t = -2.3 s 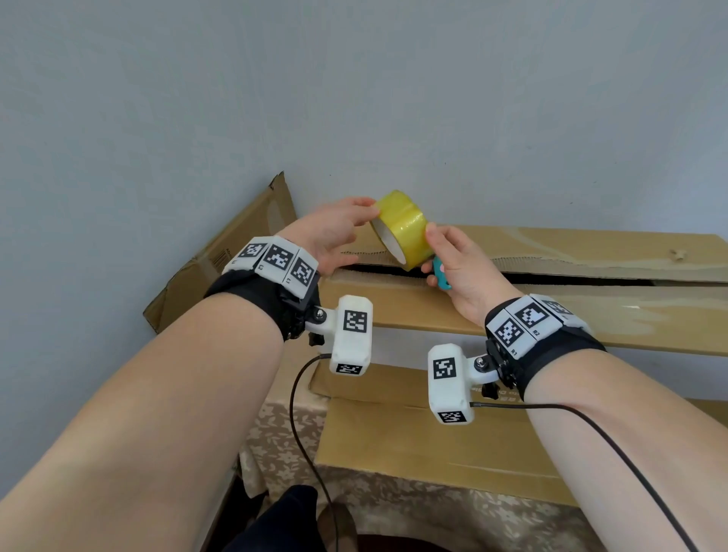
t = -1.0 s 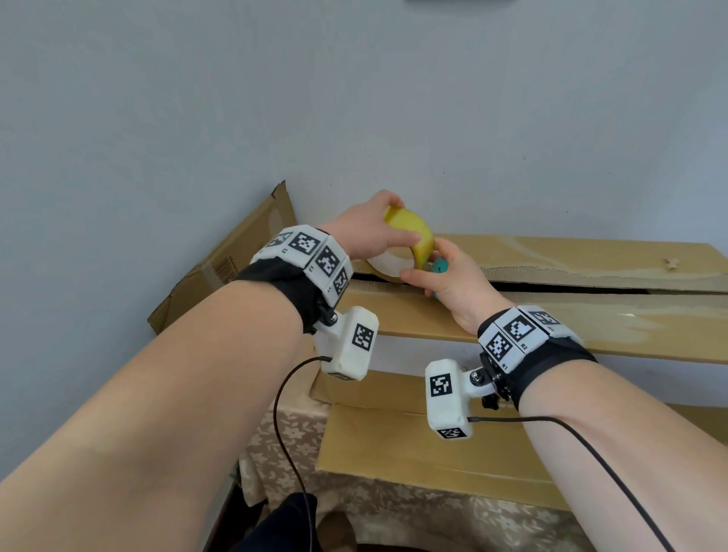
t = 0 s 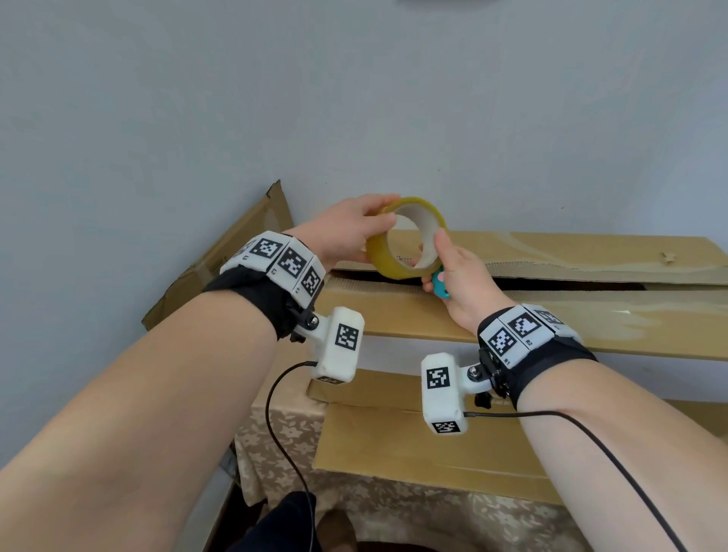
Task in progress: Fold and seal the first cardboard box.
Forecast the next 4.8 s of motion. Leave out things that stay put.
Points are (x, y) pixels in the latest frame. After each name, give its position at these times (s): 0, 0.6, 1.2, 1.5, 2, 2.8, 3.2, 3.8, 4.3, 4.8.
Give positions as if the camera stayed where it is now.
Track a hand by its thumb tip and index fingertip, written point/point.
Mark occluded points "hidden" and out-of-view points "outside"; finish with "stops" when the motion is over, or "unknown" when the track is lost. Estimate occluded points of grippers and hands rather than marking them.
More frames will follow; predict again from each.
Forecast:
yellow tape roll: (407, 238) (416, 236) (427, 228) (420, 231) (418, 232) (417, 237) (449, 223) (422, 236) (469, 215) (545, 231)
small teal cutter: (440, 285) (448, 286) (447, 282) (446, 283) (446, 284) (445, 286) (467, 287) (459, 293) (498, 282) hidden
cardboard box with white stripe: (475, 351) (475, 351) (475, 351) (475, 351) (475, 351) (475, 350) (484, 336) (476, 341) (467, 343) (535, 353)
left hand: (395, 218)/(402, 199) (406, 198)/(419, 196) (417, 202)/(422, 183) (404, 199)/(408, 190) (382, 205)/(380, 211) (368, 281)/(372, 263) (358, 284)/(368, 263) (330, 290)/(348, 257) (357, 283)/(349, 264) (415, 248)/(396, 246)
right hand: (435, 228)/(417, 249) (438, 243)/(425, 251) (439, 248)/(425, 252) (434, 241)/(422, 250) (423, 241)/(426, 237) (417, 253)/(433, 233) (448, 211)/(446, 228) (442, 211)/(441, 244) (489, 187)/(484, 223) (538, 235)/(553, 250)

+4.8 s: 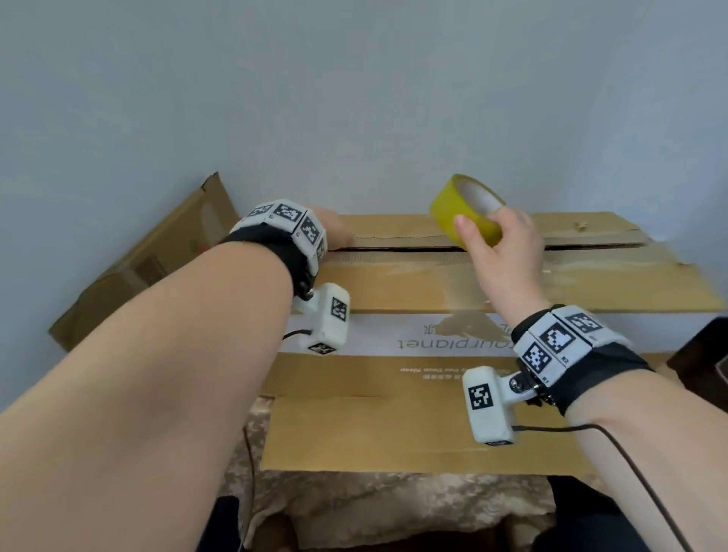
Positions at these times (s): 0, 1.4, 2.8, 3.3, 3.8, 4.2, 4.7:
yellow tape roll: (468, 212) (419, 215) (400, 232) stops
cardboard box with white stripe: (461, 330) (441, 321) (423, 329) stops
left hand: (347, 235)/(330, 234) (378, 326)/(381, 251) (361, 236)/(366, 235) (362, 231)/(371, 230) (364, 227)/(375, 224) (365, 228)/(372, 236) (356, 216)/(363, 220)
right hand: (461, 216)/(477, 229) (425, 195)/(439, 228) (406, 194)/(402, 225) (401, 202)/(404, 225) (404, 204)/(401, 225) stops

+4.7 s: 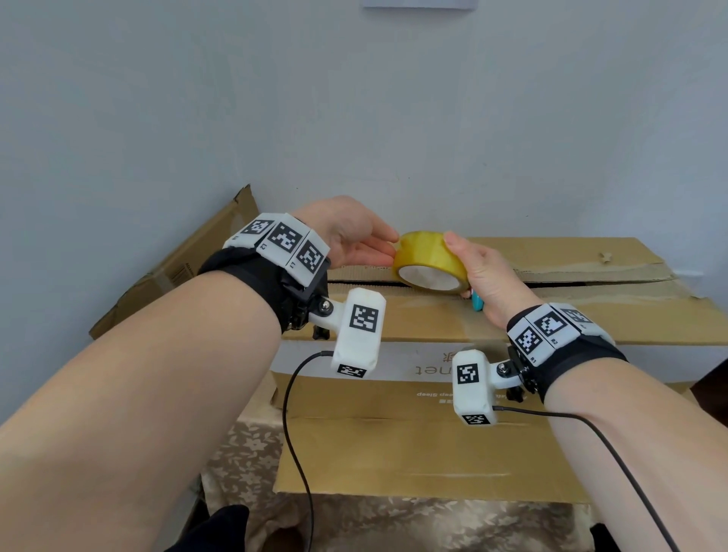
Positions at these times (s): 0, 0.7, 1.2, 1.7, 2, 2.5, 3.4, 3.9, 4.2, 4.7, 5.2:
yellow tape roll: (431, 262) (458, 245) (458, 248) (455, 248) (454, 246) (449, 243) (432, 261) (395, 254) (365, 244) (324, 249) (295, 250)
small teal cutter: (478, 300) (494, 287) (492, 295) (488, 296) (486, 295) (486, 293) (486, 296) (474, 294) hidden hidden hidden
cardboard box with white stripe: (444, 356) (444, 356) (444, 356) (444, 356) (444, 356) (444, 356) (444, 356) (444, 356) (444, 356) (388, 345) (369, 349)
left hand: (389, 239)/(395, 243) (444, 245)/(438, 223) (437, 224)/(444, 207) (457, 245)/(439, 223) (437, 238)/(420, 235) (406, 226)/(404, 233) (387, 256)/(388, 258) (359, 277)/(360, 280) (333, 260)/(333, 264) (264, 270)/(267, 274) (263, 288)/(263, 290)
right hand: (443, 232)/(433, 252) (506, 208)/(453, 245) (473, 228)/(462, 253) (471, 230)/(462, 253) (472, 231)/(459, 251) (470, 231)/(459, 242) (447, 246)/(448, 225) (408, 260)/(412, 243) (381, 255)/(381, 227) (353, 251)/(350, 234) (333, 251)/(333, 241)

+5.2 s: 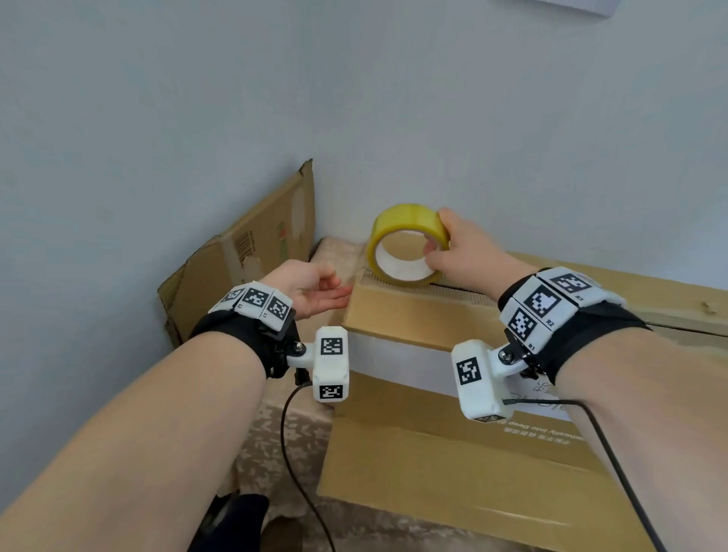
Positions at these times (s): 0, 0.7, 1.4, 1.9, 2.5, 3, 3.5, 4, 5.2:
cardboard box with white stripe: (449, 364) (443, 364) (437, 366) (520, 386) (588, 401) (581, 399) (550, 403) (512, 399) (509, 402)
left hand: (334, 274)/(337, 277) (351, 289)/(353, 298) (400, 306)/(387, 270) (404, 296)/(372, 255) (505, 277)/(484, 238) (696, 432)/(607, 320) (596, 402)/(576, 312) (518, 394)/(519, 303) (511, 392)/(508, 308)
right hand: (427, 251)/(429, 241) (426, 248)/(427, 237) (425, 255)/(426, 237) (484, 330)/(490, 290) (597, 380)/(598, 317) outside outside (685, 352)/(699, 368) (552, 339)/(566, 284)

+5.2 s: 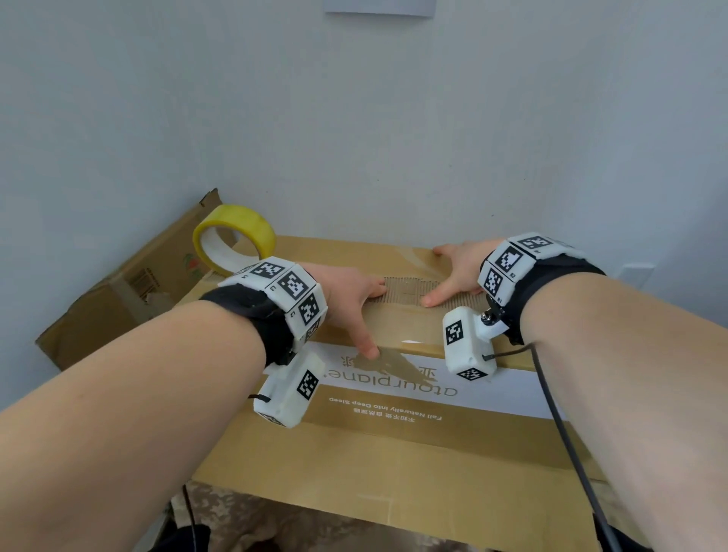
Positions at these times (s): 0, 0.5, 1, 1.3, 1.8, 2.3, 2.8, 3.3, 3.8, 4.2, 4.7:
yellow tape roll: (234, 241) (234, 241) (234, 241) (218, 237) (233, 243) (282, 252) (291, 245) (296, 247) (297, 250) (300, 249) (304, 251)
small teal cutter: hidden hidden (380, 273) (324, 265) (332, 259) (375, 258) (376, 264) (377, 269) (378, 274) stops
cardboard box with white stripe: (398, 366) (391, 365) (391, 369) (360, 363) (371, 367) (393, 376) (377, 370) (382, 372) (383, 373) (380, 370) (384, 377)
left hand: (379, 355)/(384, 284) (280, 288)/(264, 183) (224, 279)/(215, 265) (223, 291)/(203, 258) (224, 298)/(218, 258) (225, 291)/(232, 261) (244, 339)/(263, 251) (254, 320)/(256, 253) (262, 307)/(249, 254) (254, 339)/(264, 298) (251, 336)/(259, 229)
right hand: (419, 302)/(436, 252) (424, 302)/(409, 257) (303, 259)/(324, 241) (241, 240)/(264, 229) (266, 254)/(269, 234) (307, 263)/(318, 247) (316, 257)/(333, 247) (322, 258)/(332, 249) (322, 260)/(331, 253) (322, 256)/(329, 254) (325, 264)/(332, 257)

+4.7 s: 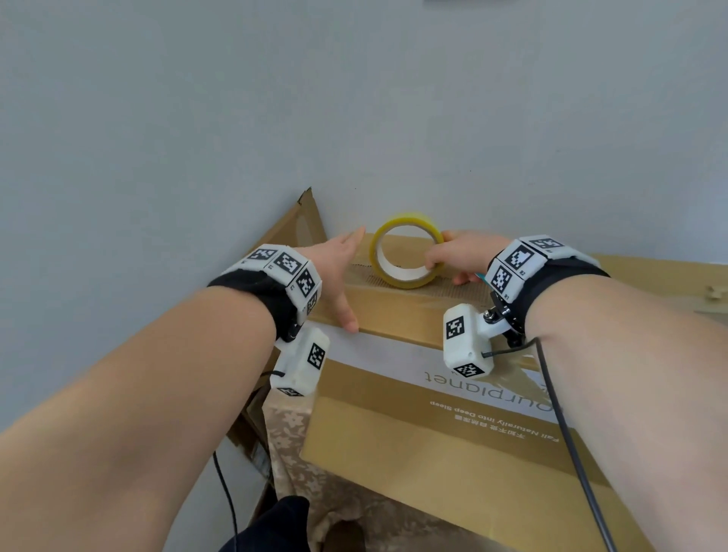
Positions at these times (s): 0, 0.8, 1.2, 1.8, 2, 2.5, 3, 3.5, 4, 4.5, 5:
yellow tape roll: (407, 252) (413, 250) (444, 254) (487, 263) (484, 264) (485, 257) (486, 263) (459, 267) (456, 263) stops
small teal cutter: (481, 277) (488, 272) (525, 265) (555, 258) (562, 261) (560, 269) hidden hidden hidden hidden hidden
cardboard box with white stripe: (489, 385) (500, 376) (490, 378) (497, 377) (497, 376) (496, 372) (496, 375) (491, 371) (495, 373) (496, 376) (476, 370)
left hand: (355, 333)/(359, 228) (354, 327)/(374, 258) (353, 327)/(372, 258) (356, 329)/(385, 258) (353, 326)/(385, 254) (354, 325)/(384, 257) stops
right hand: (423, 263)/(429, 256) (433, 259)/(426, 235) (459, 256)/(463, 244) (463, 216)/(480, 240) (463, 226)/(488, 247) (473, 211)/(470, 215) (440, 245)/(459, 240) (418, 257)/(438, 226) (431, 246)/(429, 232) (430, 229)/(445, 212) (414, 232)/(420, 225)

